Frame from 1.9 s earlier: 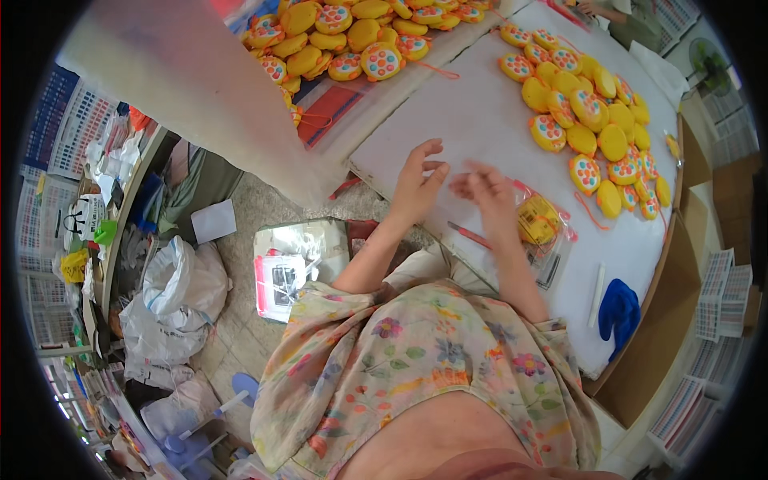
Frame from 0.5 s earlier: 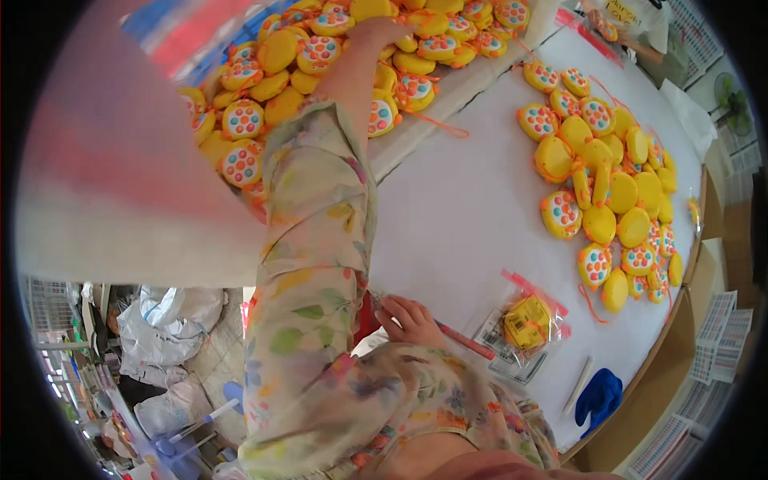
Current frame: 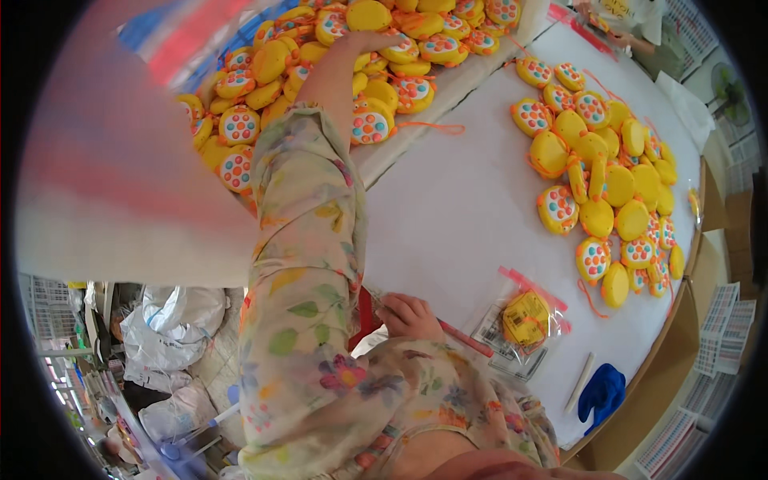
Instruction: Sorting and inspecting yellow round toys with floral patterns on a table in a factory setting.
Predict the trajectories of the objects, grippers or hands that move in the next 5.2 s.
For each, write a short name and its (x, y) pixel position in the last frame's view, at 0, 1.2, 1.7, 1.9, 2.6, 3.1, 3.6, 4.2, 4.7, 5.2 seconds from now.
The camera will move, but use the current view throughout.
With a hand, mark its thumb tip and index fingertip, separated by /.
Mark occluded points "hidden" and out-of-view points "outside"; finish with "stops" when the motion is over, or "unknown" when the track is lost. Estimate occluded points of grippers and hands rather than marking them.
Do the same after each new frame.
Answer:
yellow round toy with coloured buttons: hidden (355, 240) (392, 301) (436, 319) (437, 351) (443, 347) (449, 343) (500, 311) (635, 201) (635, 201)
yellow round toy with coloured buttons: hidden (431, 224) (409, 252) (409, 252) (409, 252) (409, 252) (409, 252) (409, 252) (426, 244) (443, 324)
left hand: (394, 41)/(377, 35) (443, 234)/(429, 189) (399, 305)/(394, 261) (422, 317)/(428, 282) (441, 349)/(451, 305) (436, 344)/(448, 298) (451, 357)/(453, 294) (443, 328)/(444, 273) (428, 256)/(425, 220) (445, 330)/(440, 269)
right hand: (389, 323)/(379, 311) (403, 300)/(401, 279) (422, 315)/(427, 284) (453, 321)/(468, 287) (463, 340)/(466, 310) (437, 357)/(480, 304) (470, 337)/(476, 303) (517, 309)/(534, 283) (462, 320)/(467, 292) (468, 324)/(464, 297)

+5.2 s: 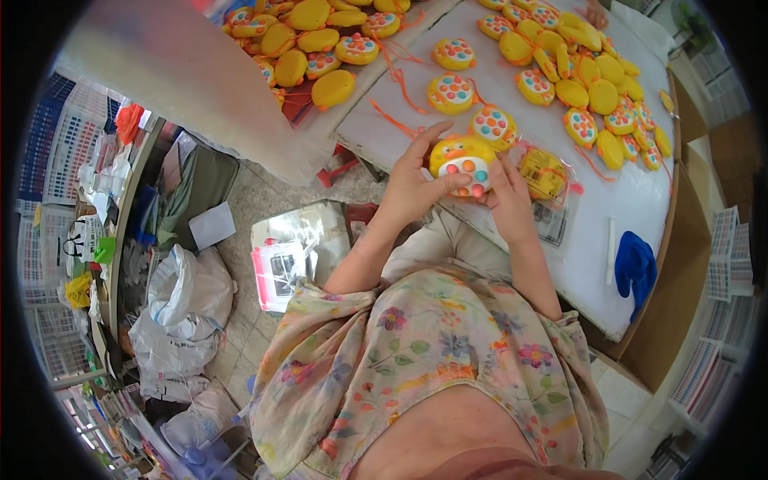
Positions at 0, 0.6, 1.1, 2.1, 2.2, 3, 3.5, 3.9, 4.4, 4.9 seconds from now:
yellow round toy with coloured buttons: (463, 166) (467, 164) (536, 98) (562, 61) stops
yellow round toy with coloured buttons: (485, 163) (485, 163) (485, 163) (480, 169) (478, 169) (477, 176) (567, 34) stops
yellow round toy with coloured buttons: (492, 127) (492, 127) (492, 127) (492, 127) (492, 127) (492, 127) (478, 128) (472, 137) (461, 161) (462, 166)
left hand: (467, 182)/(446, 127) (481, 191)/(447, 121) (451, 157)/(439, 116) (459, 155)/(465, 149) (471, 163)/(473, 137) (466, 166)/(467, 138) (460, 165)/(452, 134) (476, 187)/(454, 126) (457, 160)/(449, 132) (470, 177)/(451, 127)
right hand: (486, 167)/(474, 154) (509, 161)/(488, 137) (564, 132)/(569, 108) (495, 164)/(488, 148) (498, 161)/(491, 146) (484, 172)/(487, 145) (471, 144)/(485, 103) (487, 123)/(472, 111) (493, 145)/(469, 144) (495, 143)/(471, 137)

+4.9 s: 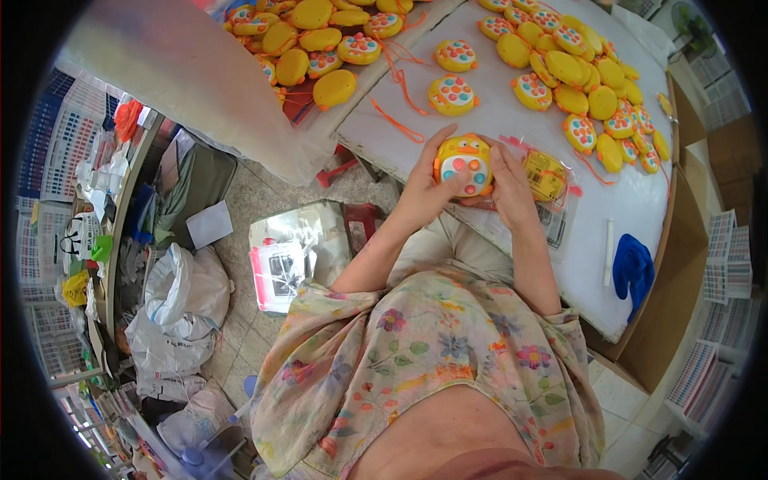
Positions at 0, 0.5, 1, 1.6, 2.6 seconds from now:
yellow round toy with coloured buttons: (464, 168) (469, 154) (563, 62) stops
yellow round toy with coloured buttons: (452, 95) (452, 95) (457, 97) (479, 132) (506, 116)
left hand: (472, 179)/(453, 129) (456, 150)/(453, 124) (464, 119)/(455, 81) (473, 142)/(469, 128) (482, 139)/(469, 104)
right hand: (497, 146)/(472, 139) (468, 173)/(480, 124) (505, 128)/(510, 105) (481, 151)/(483, 120) (520, 118)/(524, 99)

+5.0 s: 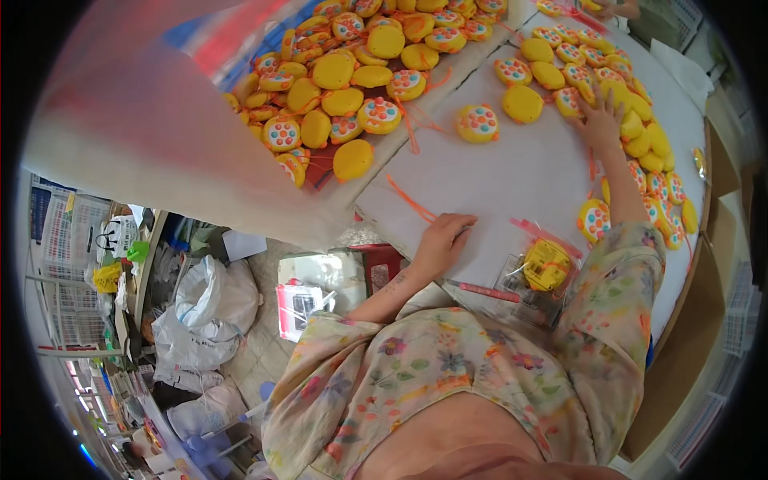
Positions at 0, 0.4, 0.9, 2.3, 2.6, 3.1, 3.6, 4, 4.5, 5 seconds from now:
yellow round toy with coloured buttons: (478, 122) (479, 123) (535, 127) stops
yellow round toy with coloured buttons: (353, 160) (353, 160) (379, 152) (480, 256) (485, 259) (482, 260) (475, 255) (589, 149) stops
yellow round toy with coloured buttons: (379, 115) (379, 115) (379, 115) (379, 115) (379, 115) (379, 115) (379, 115) (378, 114) (393, 120) (452, 201)
left hand: (466, 232)/(473, 219) (448, 217)/(453, 201) (391, 164)/(378, 141) (479, 239)/(483, 205) (493, 270)/(489, 207) (487, 263)/(485, 205) (476, 229)/(482, 208) (387, 133)/(387, 106) (397, 138)/(387, 112) (443, 194)/(434, 172)
right hand: (574, 121)/(579, 98) (480, 134)/(465, 118) (516, 217)/(504, 183) (486, 259)/(506, 209) (499, 243)/(503, 215) (502, 244)/(500, 215) (502, 231)/(497, 213) (537, 215)/(530, 195) (487, 240)/(478, 227) (475, 250)/(485, 213)

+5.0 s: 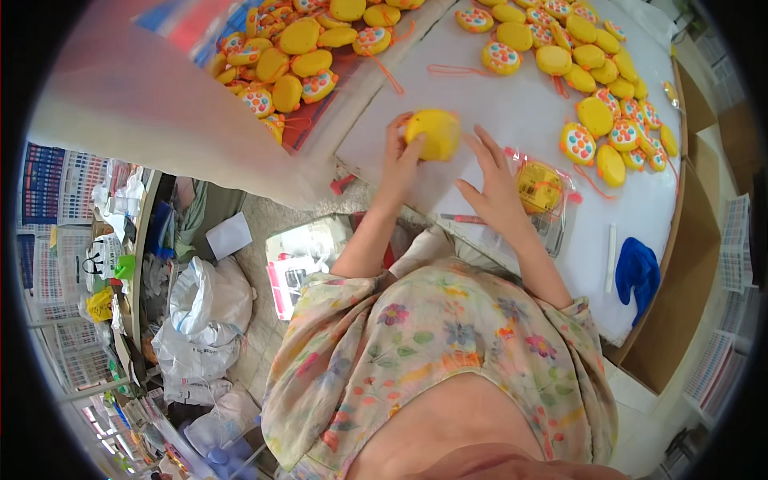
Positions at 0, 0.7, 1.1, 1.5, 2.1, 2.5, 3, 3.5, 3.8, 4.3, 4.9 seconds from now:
yellow round toy with coloured buttons: (432, 134) (470, 168) (470, 169) (472, 170) (553, 46) stops
yellow round toy with coloured buttons: hidden hidden hidden hidden hidden hidden (499, 163) (494, 163) (492, 173) (471, 161) (468, 159)
left hand: (422, 133)/(409, 115) (468, 169)/(461, 132) (480, 187)/(456, 128) (463, 169)/(450, 130) (407, 74)/(404, 68) (401, 65)/(404, 52) (443, 111)/(450, 94) (493, 172)/(477, 124) (468, 143)/(473, 137) (462, 155)/(458, 129) (479, 190)/(453, 119)
right hand: (463, 180)/(466, 141) (490, 160)/(481, 141) (491, 159)/(482, 138) (490, 154)/(489, 136) (492, 153)/(483, 136) (464, 166)/(487, 124) (523, 148)/(480, 134) (516, 149)/(489, 134) (513, 153)/(481, 147) (495, 149)/(483, 135) (483, 162)/(482, 129)

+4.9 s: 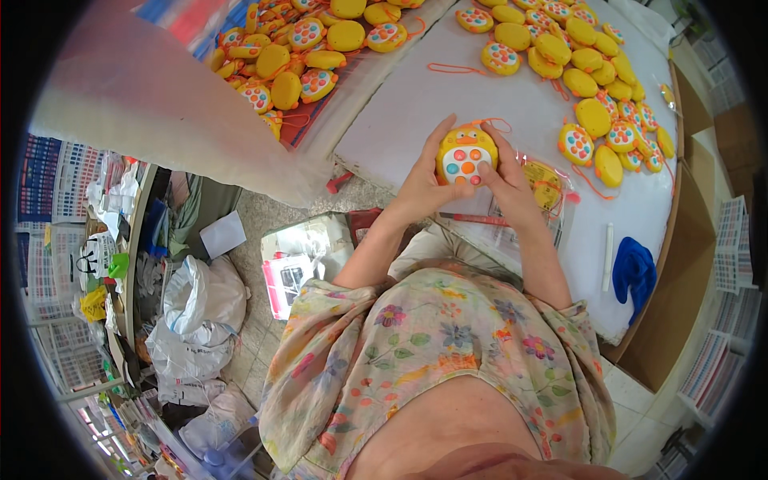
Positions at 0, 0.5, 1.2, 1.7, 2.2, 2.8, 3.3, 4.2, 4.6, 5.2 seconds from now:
yellow round toy with coloured buttons: (467, 158) (457, 160) (479, 151) (574, 80) stops
yellow round toy with coloured buttons: (286, 90) (286, 90) (286, 90) (281, 89) (335, 99) (451, 149) (452, 163) (563, 40) stops
yellow round toy with coloured buttons: (317, 84) (317, 84) (317, 84) (316, 82) (368, 106) (390, 109) (390, 109) (464, 155) (462, 163) (457, 164)
left hand: (477, 189)/(452, 119) (459, 158)/(448, 122) (457, 162)/(447, 127) (337, 85)/(300, 74) (373, 124)/(351, 91) (459, 168)/(449, 118) (454, 165)/(443, 121) (472, 188)/(456, 128) (471, 182)/(453, 126) (469, 184)/(449, 124)
right hand: (481, 162)/(480, 129) (478, 162)/(475, 127) (495, 139)/(494, 124) (493, 146)/(484, 132) (467, 159)/(457, 147) (488, 147)/(472, 130) (478, 154)/(463, 136) (485, 145)/(473, 129) (484, 152)/(471, 132) (475, 157)/(470, 130)

